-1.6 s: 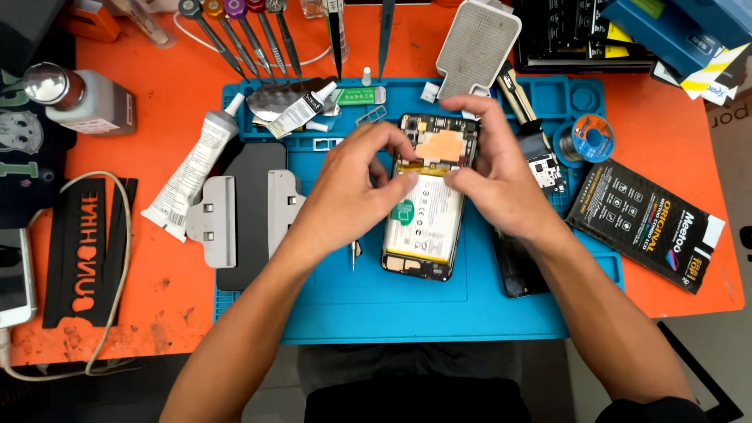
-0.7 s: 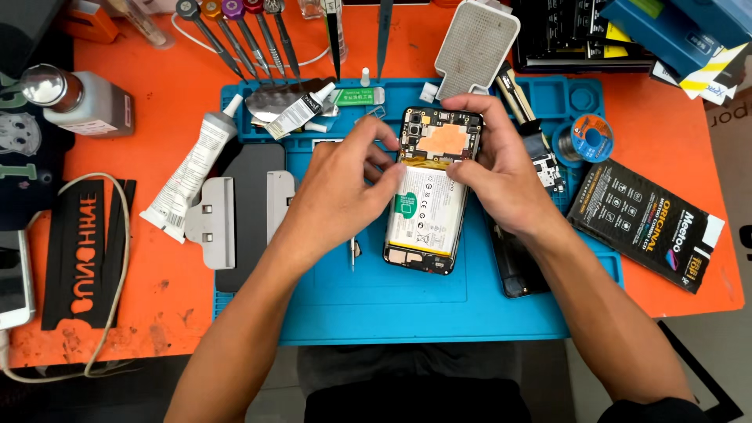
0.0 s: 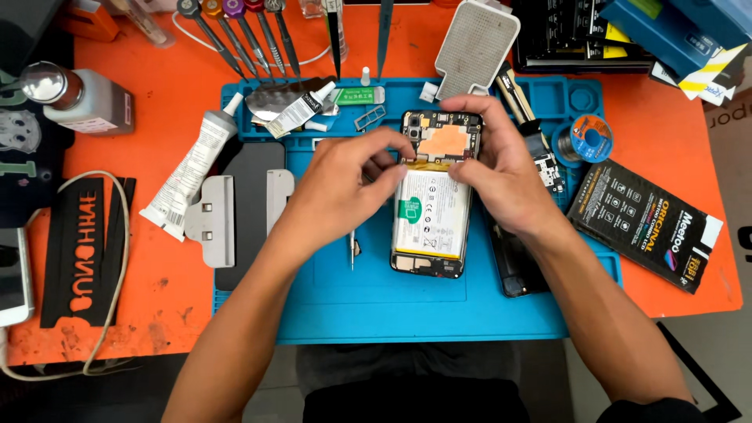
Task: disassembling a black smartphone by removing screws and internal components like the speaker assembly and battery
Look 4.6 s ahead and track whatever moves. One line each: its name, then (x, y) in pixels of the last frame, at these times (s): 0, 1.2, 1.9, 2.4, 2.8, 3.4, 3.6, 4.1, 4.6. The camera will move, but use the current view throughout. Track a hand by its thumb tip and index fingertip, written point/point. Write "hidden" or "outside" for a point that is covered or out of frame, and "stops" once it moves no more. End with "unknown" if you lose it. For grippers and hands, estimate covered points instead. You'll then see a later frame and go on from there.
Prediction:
opened black smartphone: (436, 194) (429, 189) (441, 172) (428, 184) (421, 231) (431, 200) (431, 186) (428, 167) (421, 166)
white phone battery with green tab: (432, 215) (425, 210) (436, 191) (404, 190) (403, 235) (428, 188) (431, 171) (427, 155) (423, 153)
left hand: (401, 169)/(410, 163) (404, 155)/(390, 131) (409, 169)/(402, 167) (398, 166)/(420, 138) (426, 205)/(417, 178) (414, 158)/(418, 115) (414, 154)/(395, 121) (434, 173)/(431, 151) (440, 170)/(418, 167)
right hand: (452, 170)/(444, 109) (449, 168)/(435, 115) (446, 150)/(480, 69) (542, 90)/(461, 128) (430, 210)/(408, 195) (436, 168)/(419, 161) (446, 151)/(429, 143) (450, 149)/(427, 129) (440, 154)/(418, 135)

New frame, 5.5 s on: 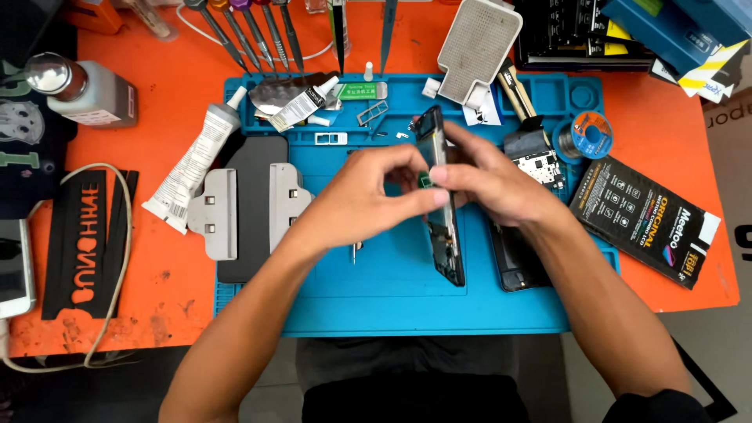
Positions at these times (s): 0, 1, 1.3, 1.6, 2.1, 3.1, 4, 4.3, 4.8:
opened black smartphone: (442, 196) (457, 190) (468, 182) (484, 177) (529, 152) (499, 153) (434, 167) (429, 156) (426, 172)
white phone battery with green tab: (434, 180) (424, 182) (412, 178) (418, 175) (398, 117) (435, 237) stops
left hand: (445, 198)/(432, 193) (434, 192)/(410, 204) (385, 172)/(379, 120) (396, 174)/(408, 132) (380, 132)/(364, 119) (441, 279)/(425, 248) (373, 102)/(400, 115) (405, 131)/(400, 109) (412, 139)/(409, 129)
right hand: (428, 173)/(412, 133) (419, 161)/(414, 138) (445, 153)/(436, 129) (494, 145)/(478, 137) (555, 107)/(490, 54) (524, 110)/(486, 55) (442, 167)/(438, 134) (427, 164)/(439, 123) (425, 154)/(429, 127)

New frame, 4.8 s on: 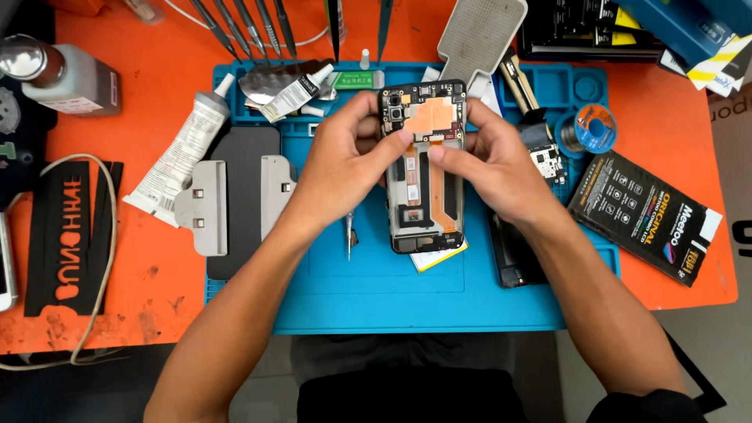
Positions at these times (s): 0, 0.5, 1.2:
left hand: (410, 132)/(407, 122) (417, 149)/(419, 126) (415, 150)/(422, 127)

